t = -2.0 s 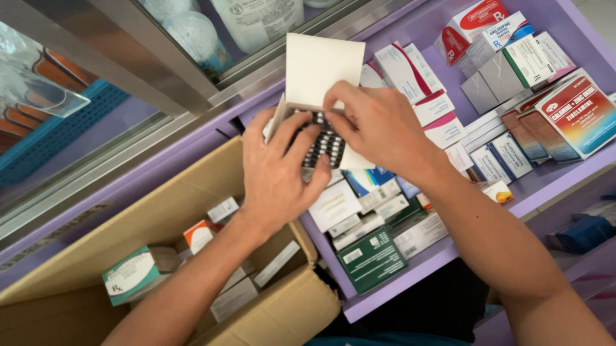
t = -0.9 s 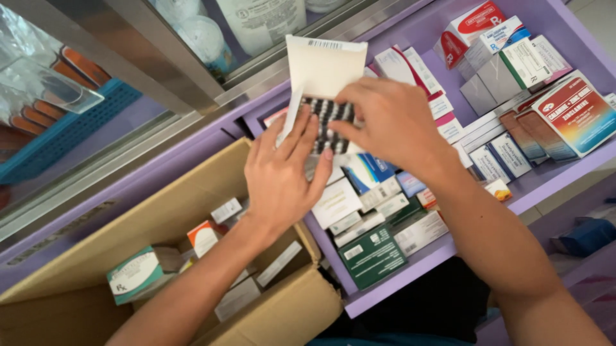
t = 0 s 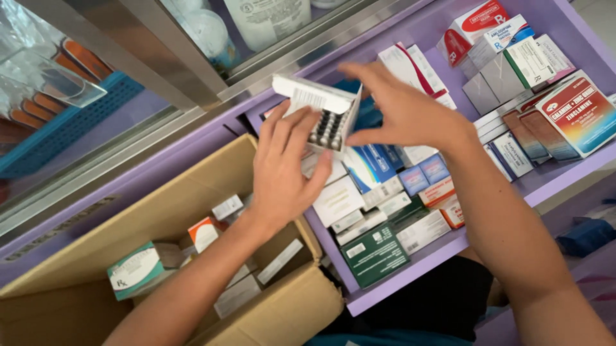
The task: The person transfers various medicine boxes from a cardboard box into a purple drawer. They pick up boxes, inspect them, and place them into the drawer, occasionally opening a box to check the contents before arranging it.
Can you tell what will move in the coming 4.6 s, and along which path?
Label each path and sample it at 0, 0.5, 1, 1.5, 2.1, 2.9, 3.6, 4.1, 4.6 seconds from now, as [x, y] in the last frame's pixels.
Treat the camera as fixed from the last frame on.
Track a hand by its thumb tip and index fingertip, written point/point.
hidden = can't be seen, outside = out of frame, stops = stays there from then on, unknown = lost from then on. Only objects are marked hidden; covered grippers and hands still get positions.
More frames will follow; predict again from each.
white medicine box with blister packs: [322, 117] [322, 117] [324, 118] [324, 130] [330, 121] [328, 123] [460, 24] [438, 49] [431, 43]
left hand: [328, 155]/[316, 115] [340, 166]/[317, 98] [348, 170]/[311, 104] [337, 156]/[289, 107] [322, 142]/[298, 98] [308, 135]/[288, 85] [435, 69]/outside [403, 97]/[409, 63] [400, 104]/[401, 72]
right hand: [349, 144]/[342, 66] [343, 145]/[324, 89] [353, 128]/[338, 96] [339, 153]/[322, 103] [331, 140]/[310, 115] [345, 164]/[311, 115] [466, 61]/outside [458, 65]/[451, 44] [445, 47]/[443, 29]

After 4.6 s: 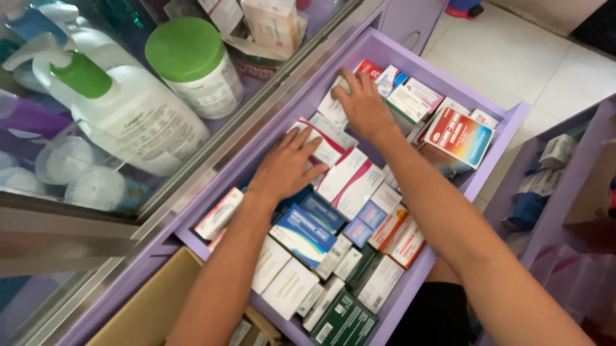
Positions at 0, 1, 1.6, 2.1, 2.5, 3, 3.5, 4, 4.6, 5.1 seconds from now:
white medicine box with blister packs: [334, 104] [337, 108] [338, 111] [338, 113] [335, 105] [326, 113] [329, 106] [339, 108] [343, 114] [343, 114]
white medicine box with dark green stripe: [406, 106] [406, 106] [406, 106] [406, 106] [406, 106] [406, 106] [406, 106] [406, 106] [371, 141] [395, 121]
left hand: [326, 169]/[317, 140] [328, 174]/[321, 144] [325, 176]/[320, 145] [322, 179]/[321, 146] [322, 174]/[321, 141] [319, 175]/[320, 139] stops
right hand: [347, 103]/[339, 92] [335, 106]/[348, 89] [335, 109]/[345, 86] [335, 106]/[348, 88] [338, 94]/[349, 81] [335, 98]/[343, 96] [327, 125]/[336, 80] [330, 123]/[346, 105] [371, 150]/[364, 130] [362, 135]/[364, 130]

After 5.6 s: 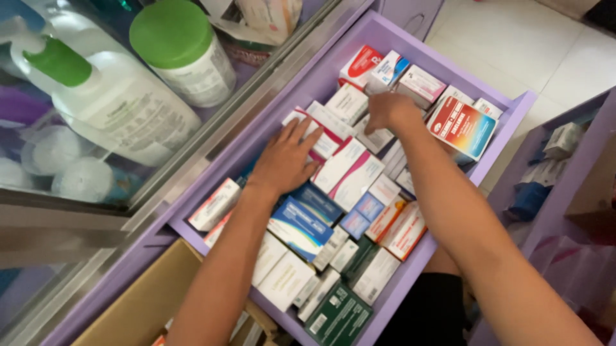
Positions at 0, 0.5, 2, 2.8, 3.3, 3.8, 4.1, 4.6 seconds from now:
white medicine box with dark green stripe: [375, 133] [392, 114] [388, 115] [391, 115] [393, 113] [390, 111] [405, 92] [405, 92]
right hand: [370, 130]/[378, 117] [367, 123]/[370, 107] [383, 110]/[392, 74] [391, 103]/[393, 88] [397, 95]/[401, 69] [382, 93]/[394, 58] [356, 114]/[350, 106] [361, 126]/[361, 124]

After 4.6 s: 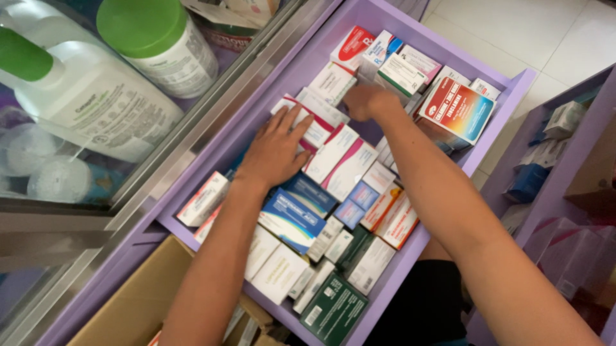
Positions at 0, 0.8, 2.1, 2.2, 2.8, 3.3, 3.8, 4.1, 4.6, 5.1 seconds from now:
orange and white medicine box: hidden hidden outside outside outside outside outside [175, 252] [255, 114] [249, 127]
left hand: [307, 156]/[309, 116] [307, 156]/[309, 117] [284, 198]/[274, 152] [241, 282]/[231, 212] outside outside outside [177, 317]/[110, 238] [265, 157]/[188, 95] [281, 182]/[171, 124]
right hand: [355, 114]/[355, 112] [350, 114]/[350, 113] [339, 117]/[338, 110] [336, 118]/[337, 112] outside outside outside [186, 254]/[120, 213] [288, 119]/[277, 65] [277, 130]/[271, 103]

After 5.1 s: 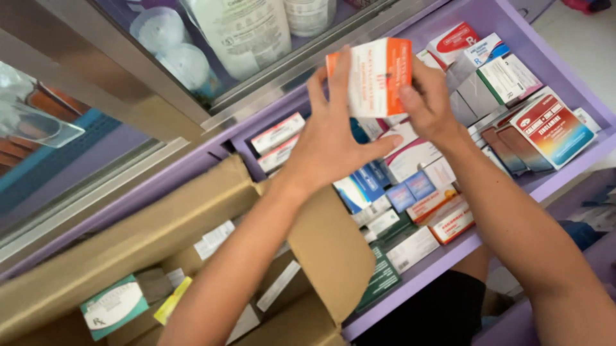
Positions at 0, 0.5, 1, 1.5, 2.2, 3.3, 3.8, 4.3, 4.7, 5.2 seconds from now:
orange and white medicine box: [373, 78] [370, 89] [359, 101] [360, 104] [378, 81] [480, 60] [451, 100] [438, 104] [441, 108] [446, 112]
left hand: [393, 135]/[337, 40] [364, 131]/[341, 54] [346, 137]/[356, 64] [339, 133]/[359, 67] [371, 125]/[349, 48] [454, 79]/[475, 16] [435, 111]/[446, 95] [434, 125]/[423, 124] [433, 126]/[416, 125] [432, 124]/[416, 124]
right hand: [402, 88]/[392, 66] [387, 99]/[387, 58] [377, 116]/[376, 61] [375, 107]/[372, 72] [380, 113]/[406, 36] [485, 50]/[510, 28] [452, 118]/[476, 95] [438, 122]/[457, 98] [441, 125]/[443, 106] [443, 124]/[453, 101]

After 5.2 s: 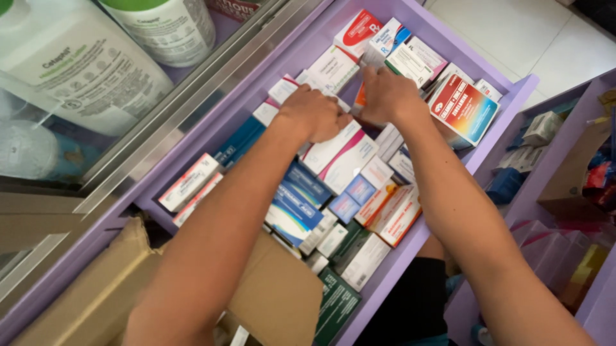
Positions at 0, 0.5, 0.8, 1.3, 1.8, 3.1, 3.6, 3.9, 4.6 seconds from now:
orange and white medicine box: [363, 98] [358, 104] [370, 112] [375, 115] [366, 121] [373, 124] [368, 119] stops
left hand: [350, 119]/[337, 118] [351, 118]/[338, 118] [351, 119]/[336, 119] [353, 117]/[339, 116] [349, 120]/[336, 119] [351, 122]/[340, 110] [349, 119]/[346, 119] [348, 117]/[345, 119] [342, 122]/[349, 116]
right hand: [362, 113]/[366, 86] [359, 112]/[357, 84] [361, 113]/[366, 93] [362, 117]/[362, 90] [350, 97]/[350, 94] [344, 87]/[356, 96] [365, 104]/[348, 97] [365, 105]/[347, 99] [372, 67]/[368, 61]

